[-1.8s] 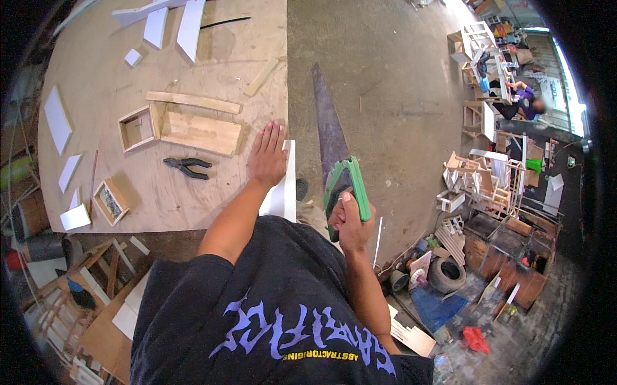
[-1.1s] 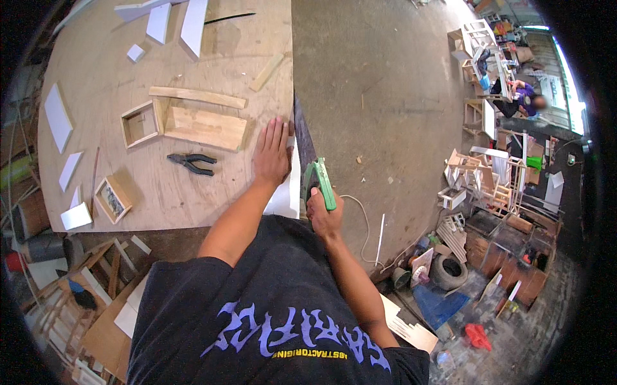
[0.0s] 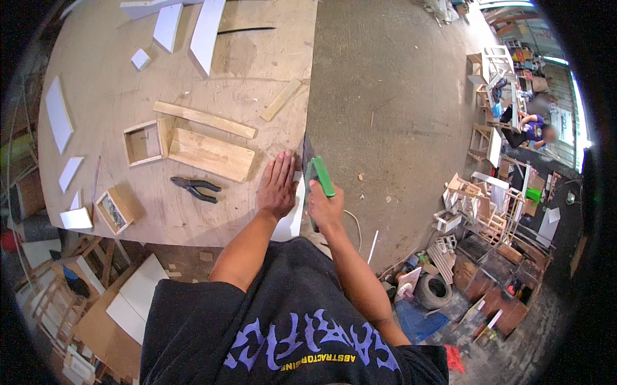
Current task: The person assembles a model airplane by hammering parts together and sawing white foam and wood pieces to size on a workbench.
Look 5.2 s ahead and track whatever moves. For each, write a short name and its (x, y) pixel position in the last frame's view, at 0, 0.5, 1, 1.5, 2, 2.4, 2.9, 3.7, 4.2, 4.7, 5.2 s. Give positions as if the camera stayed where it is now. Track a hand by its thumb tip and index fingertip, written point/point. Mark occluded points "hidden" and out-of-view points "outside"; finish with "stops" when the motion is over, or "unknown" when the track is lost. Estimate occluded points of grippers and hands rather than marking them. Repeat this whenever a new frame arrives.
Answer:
hand saw with green handle: (314, 171) (318, 185) (318, 189) (319, 191) (318, 189) (321, 203) (321, 207) (309, 184) (294, 202) (328, 221) (316, 178)
small white foam strip: hidden hidden hidden hidden hidden hidden hidden hidden (320, 209) (320, 209) (311, 178)
right hand: (310, 181)/(309, 197) (318, 200)/(317, 215) (318, 204)/(321, 216) (318, 205)/(318, 218) (318, 203)/(320, 215) (323, 220)/(325, 230) (321, 225)/(324, 234) (306, 197)/(304, 207) (289, 226)/(293, 234) (332, 239)/(333, 250) (303, 183)/(307, 181)

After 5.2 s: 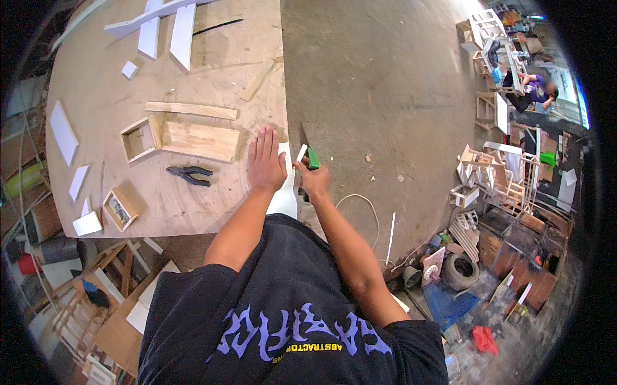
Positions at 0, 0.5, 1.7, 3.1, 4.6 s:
hand saw with green handle: (310, 155) (331, 143) (292, 110) (300, 172) (311, 190)
small white foam strip: (302, 153) (323, 146) (271, 111) stops
left hand: (282, 153)/(273, 131) (281, 152)/(272, 131) (278, 151)/(268, 139) (285, 165)/(273, 143) (289, 171)/(281, 149)
right hand: (298, 162)/(302, 160) (315, 151)/(318, 150) (282, 119)/(285, 119) (290, 186)/(297, 182) (313, 211)/(318, 226)

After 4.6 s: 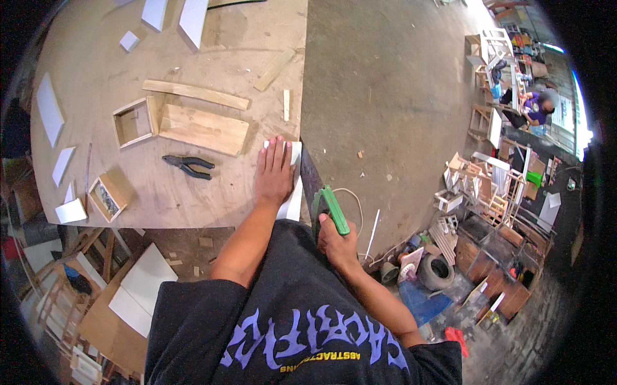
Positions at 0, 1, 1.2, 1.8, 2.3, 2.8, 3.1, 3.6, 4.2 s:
hand saw with green handle: (320, 193) (312, 168) (312, 181) (318, 199) (315, 197) (312, 179) (321, 208) (327, 168) (308, 171)
right hand: (321, 214)/(324, 230) (304, 175)/(309, 188) (306, 198)/(313, 213) (315, 218)/(318, 230) (312, 217)/(314, 231) (304, 187)/(309, 201) (321, 223)/(323, 237) (312, 177)/(317, 169) (295, 183)/(296, 183)

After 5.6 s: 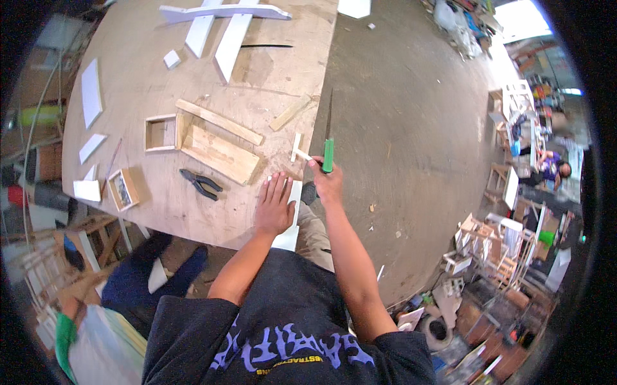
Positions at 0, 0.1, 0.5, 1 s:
hand saw with green handle: (329, 147) (320, 145) (321, 136) (327, 136)
small white foam strip: (305, 156) (297, 153) (295, 145) (302, 142)
right hand: (311, 162)/(313, 160) (307, 157)/(309, 156) (307, 148)/(309, 146) (311, 146)/(311, 146)

